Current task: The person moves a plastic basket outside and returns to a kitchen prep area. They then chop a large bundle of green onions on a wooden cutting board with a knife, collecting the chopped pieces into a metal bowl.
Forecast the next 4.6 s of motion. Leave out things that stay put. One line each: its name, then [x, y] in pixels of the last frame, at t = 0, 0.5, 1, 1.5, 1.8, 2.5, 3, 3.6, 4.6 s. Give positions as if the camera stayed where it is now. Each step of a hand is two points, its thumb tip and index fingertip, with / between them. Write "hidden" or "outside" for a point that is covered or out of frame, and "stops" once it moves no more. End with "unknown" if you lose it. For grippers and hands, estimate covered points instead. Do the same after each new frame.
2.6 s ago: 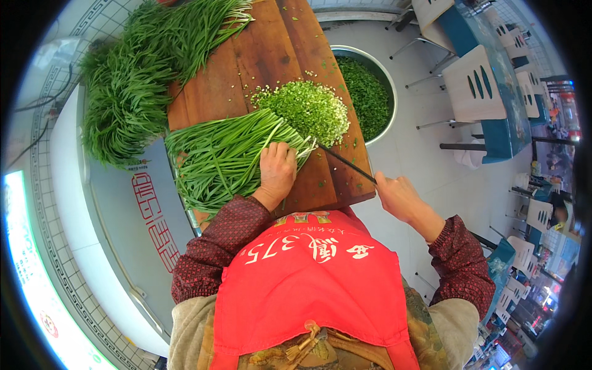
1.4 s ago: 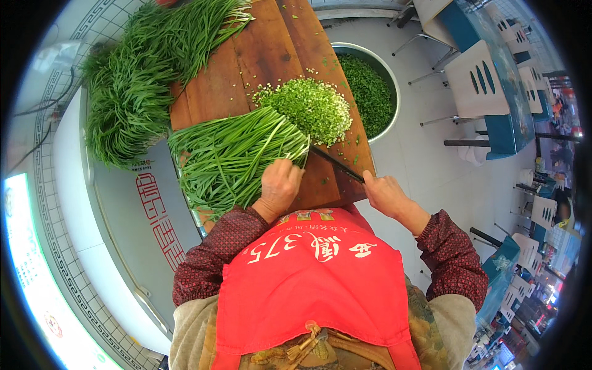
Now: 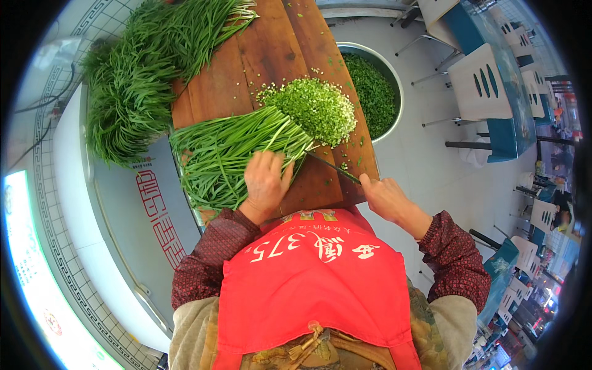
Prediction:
dark-bladed kitchen knife: [335, 167] [334, 168] [333, 168] [332, 168] [332, 167] [330, 167] [328, 166] [325, 166] [312, 145]
left hand: [291, 165]/[282, 161] [291, 161]/[287, 149] [295, 154]/[289, 138] [298, 126]/[296, 112] [296, 142]/[303, 132] [283, 147]/[259, 108] [296, 162]/[266, 125] [299, 156]/[269, 122] [301, 155]/[277, 130]
right hand: [371, 196]/[370, 186] [370, 195]/[369, 186] [368, 194]/[367, 187] [367, 193]/[365, 187] [367, 194]/[366, 187] [367, 193]/[365, 186] [366, 195]/[364, 187] [365, 192]/[364, 187] [353, 180]/[352, 171]

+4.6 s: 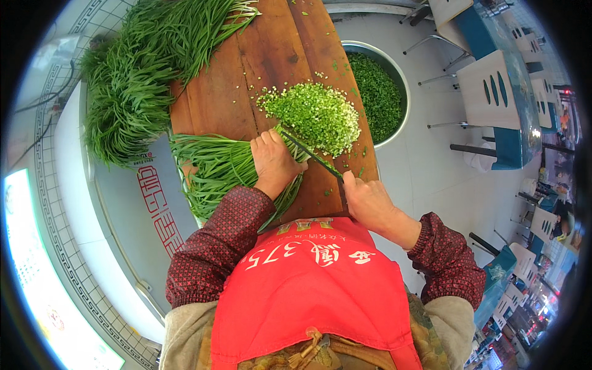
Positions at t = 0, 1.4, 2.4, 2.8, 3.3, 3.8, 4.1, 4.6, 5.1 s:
dark-bladed kitchen knife: [313, 155] [314, 150] [312, 150] [289, 129] [309, 137] [314, 142] [314, 151] [313, 152] [300, 138]
right hand: [353, 192]/[353, 184] [344, 181]/[350, 175] [349, 186]/[348, 177] [326, 160]/[324, 151] [342, 172]/[346, 165] [341, 175]/[348, 169] [342, 183]/[350, 177] [340, 185]/[349, 180] [328, 167]/[334, 161]

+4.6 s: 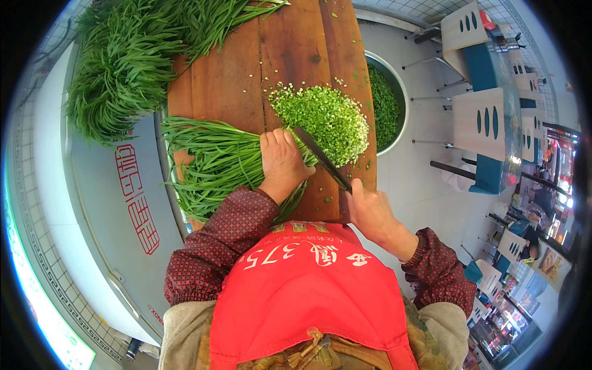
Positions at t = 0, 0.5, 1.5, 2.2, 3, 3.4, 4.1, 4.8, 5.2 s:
dark-bladed kitchen knife: [323, 159] [309, 142] [316, 147] [316, 140] [317, 153] [303, 136] [311, 131] [313, 149] [312, 147]
left hand: [308, 164]/[289, 138] [309, 166]/[289, 139] [309, 164]/[289, 138] [308, 162]/[287, 136] [309, 163]/[289, 137] [311, 163]/[288, 137] [307, 162]/[285, 135] [310, 176]/[277, 125] [309, 176]/[279, 128]
right hand: [346, 195]/[356, 192] [334, 175]/[341, 170] [346, 184]/[350, 177] [342, 179]/[349, 175] [346, 190]/[350, 184] [330, 171]/[334, 165] [336, 165]/[342, 161] [337, 187]/[339, 177] [334, 183]/[337, 176]

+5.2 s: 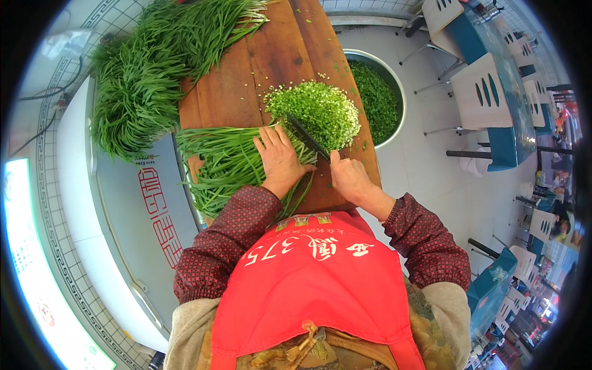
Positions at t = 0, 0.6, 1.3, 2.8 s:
dark-bladed kitchen knife: [309, 139] [313, 135] [313, 153] [295, 133]
left hand: [311, 168]/[276, 125] [305, 169]/[276, 126] [313, 176]/[277, 132] [298, 166]/[272, 130]
right hand: [335, 169]/[337, 162] [333, 166]/[340, 162] [338, 189]/[339, 181] [311, 166]/[319, 162]

